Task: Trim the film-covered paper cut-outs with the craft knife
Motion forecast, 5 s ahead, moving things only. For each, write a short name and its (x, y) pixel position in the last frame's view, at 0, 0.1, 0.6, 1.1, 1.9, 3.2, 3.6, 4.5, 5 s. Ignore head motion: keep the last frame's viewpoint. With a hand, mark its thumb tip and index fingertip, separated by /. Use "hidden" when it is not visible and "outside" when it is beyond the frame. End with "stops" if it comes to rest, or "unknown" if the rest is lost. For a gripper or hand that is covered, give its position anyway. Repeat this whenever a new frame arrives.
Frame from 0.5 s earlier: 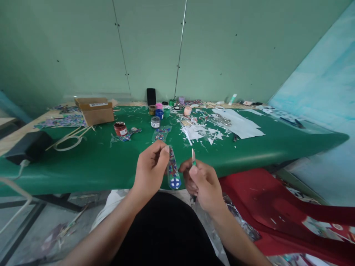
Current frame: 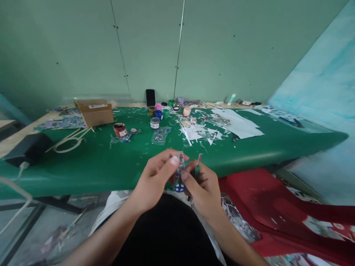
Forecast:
long colourful cut-out with blue round end: (180, 174) (176, 176) (181, 163) (183, 163) (168, 174) (162, 163) (163, 159) (165, 156) (163, 156)
green craft knife: (197, 170) (196, 171) (193, 174) (190, 168) (200, 163) (187, 167) (186, 159) (202, 163) (188, 172)
left hand: (178, 153)/(184, 167) (181, 155)/(180, 171) (182, 161)/(181, 182) (182, 160)/(180, 179) (182, 175)/(177, 183) (177, 164)/(177, 180) (177, 161)/(176, 176) (186, 165)/(184, 182) (182, 164)/(182, 181)
right hand: (181, 170)/(186, 180) (185, 169)/(186, 180) (187, 170)/(177, 167) (185, 167)/(178, 158) (182, 164)/(185, 172) (186, 167)/(178, 160) (188, 158)/(181, 152) (191, 163)/(186, 166) (186, 171)/(178, 157)

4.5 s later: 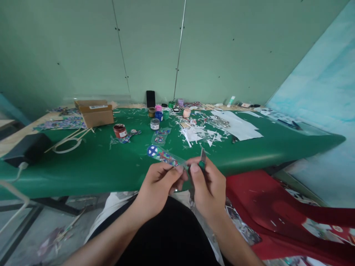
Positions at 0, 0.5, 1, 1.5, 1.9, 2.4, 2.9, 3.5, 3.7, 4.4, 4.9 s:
green craft knife: (202, 165) (188, 174) (187, 170) (185, 172) (189, 176) (189, 176) (188, 177) (189, 179) (190, 180) hidden hidden
left hand: (186, 166)/(184, 184) (182, 165)/(182, 182) (182, 166)/(179, 182) (178, 165)/(175, 182) (181, 165)/(180, 183) (180, 167)/(177, 186) (183, 170)/(179, 190) (182, 170)/(178, 190) (179, 175)/(169, 194) (182, 168)/(178, 184) (181, 170)/(176, 188)
right hand: (191, 165)/(186, 168) (186, 173)/(178, 158) (184, 169)/(177, 156) (183, 170)/(171, 162) (184, 171)/(174, 166) (184, 172)/(173, 167) (185, 174)/(173, 170) (184, 174)/(172, 171) (183, 175)/(177, 182) (184, 174)/(171, 166) (183, 175)/(170, 169)

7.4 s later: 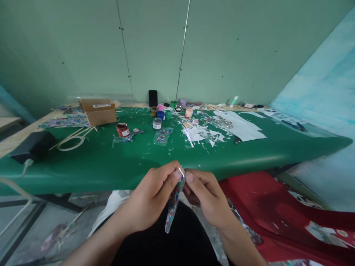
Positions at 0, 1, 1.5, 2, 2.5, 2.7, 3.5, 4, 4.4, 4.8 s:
long colourful cut-out with blue round end: (174, 201) (177, 192) (180, 199) (176, 199) (175, 200) (174, 199) (171, 195) (169, 191) (170, 188) (167, 179)
green craft knife: (184, 176) (188, 169) (186, 171) (186, 172) (186, 173) (185, 175) (180, 180) (177, 181) (177, 181) (172, 189)
left hand: (182, 173)/(177, 189) (179, 165)/(174, 181) (180, 168)/(176, 188) (180, 168)/(174, 188) (182, 168)/(175, 190) (181, 167)/(174, 188) (175, 164)/(169, 183) (172, 160)/(166, 180) (172, 159)/(169, 178) (170, 152)/(168, 171)
right hand: (185, 171)/(193, 198) (188, 169)/(192, 192) (187, 168)/(191, 191) (186, 170)/(189, 194) (187, 172)/(193, 198) (186, 173)/(192, 199) (180, 178)/(190, 201) (177, 180)/(188, 201) (177, 180)/(188, 201) (172, 185)/(185, 205)

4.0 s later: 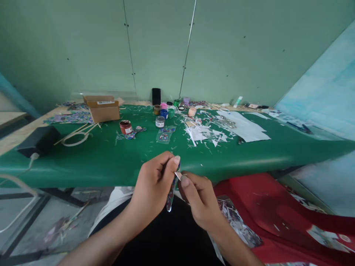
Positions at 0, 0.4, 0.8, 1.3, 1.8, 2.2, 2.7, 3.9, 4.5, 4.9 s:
long colourful cut-out with blue round end: (172, 188) (173, 184) (171, 176) (180, 174) (180, 179) (180, 189) (179, 189) (179, 179) (175, 175) (173, 171)
green craft knife: (181, 178) (180, 178) (175, 186) (192, 170) (193, 163) (192, 165) (191, 168) (185, 174) (180, 179) (177, 180)
left hand: (176, 157)/(170, 176) (176, 156)/(173, 175) (174, 149)/(171, 168) (175, 150)/(179, 157) (183, 159)/(176, 177) (187, 164)/(184, 184) (186, 164)/(184, 185) (180, 158)/(174, 177) (174, 154)/(172, 174) (172, 152)/(170, 171)
right hand: (180, 177)/(191, 198) (181, 177)/(191, 198) (176, 182)/(188, 202) (180, 169)/(183, 179) (193, 162)/(190, 182) (191, 166)/(192, 186) (191, 168)/(193, 193) (185, 173)/(188, 197) (181, 175)/(184, 200) (179, 178)/(183, 203)

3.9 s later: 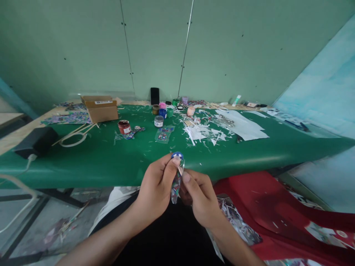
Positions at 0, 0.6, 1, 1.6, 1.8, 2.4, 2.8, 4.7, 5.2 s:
long colourful cut-out with blue round end: (177, 179) (173, 175) (171, 170) (173, 169) (177, 168) (183, 151) (166, 134) (166, 129) (166, 129)
green craft knife: (183, 174) (178, 178) (175, 179) (204, 179) (198, 169) (189, 158) (171, 139) (211, 153) (196, 177)
left hand: (178, 158)/(171, 177) (172, 154)/(170, 173) (169, 151)/(168, 171) (170, 152)/(162, 173) (172, 154)/(165, 175) (150, 149)/(153, 159) (139, 139)/(141, 139) (193, 175)/(200, 175) (177, 227)/(183, 219)
right hand: (183, 172)/(186, 196) (178, 175)/(182, 199) (177, 178)/(181, 202) (211, 152)/(207, 172) (188, 167)/(187, 172) (177, 157)/(182, 164) (161, 142)/(168, 147) (206, 135)/(204, 140) (188, 178)/(187, 179)

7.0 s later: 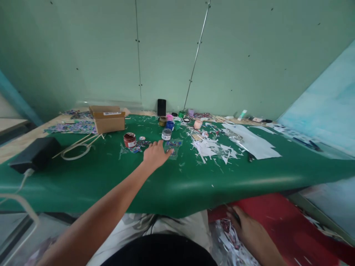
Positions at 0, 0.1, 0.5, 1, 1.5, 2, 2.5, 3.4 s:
long colourful cut-out with blue round end: (175, 144) (175, 144) (177, 153) hidden hidden hidden hidden hidden
green craft knife: (235, 216) (230, 204) (189, 163) (173, 139) (177, 139) (185, 144) (192, 143) (196, 131)
grey paint jar with white label: (166, 134) (166, 134) (169, 141) (170, 140) (170, 141) (169, 141) (171, 140) (178, 129)
left hand: (172, 151)/(165, 143) (177, 154)/(167, 142) (167, 163)/(167, 156) (163, 157)/(159, 152) (160, 155)/(158, 152) (159, 156)/(160, 148) (172, 146)/(167, 134) (180, 135)/(178, 127)
right hand: (231, 213)/(226, 214) (226, 202)/(223, 206) (188, 162)/(186, 165) (170, 142)/(171, 138) (173, 141)/(172, 138) (177, 131)/(176, 137) (185, 127)/(188, 133) (185, 131)/(191, 128)

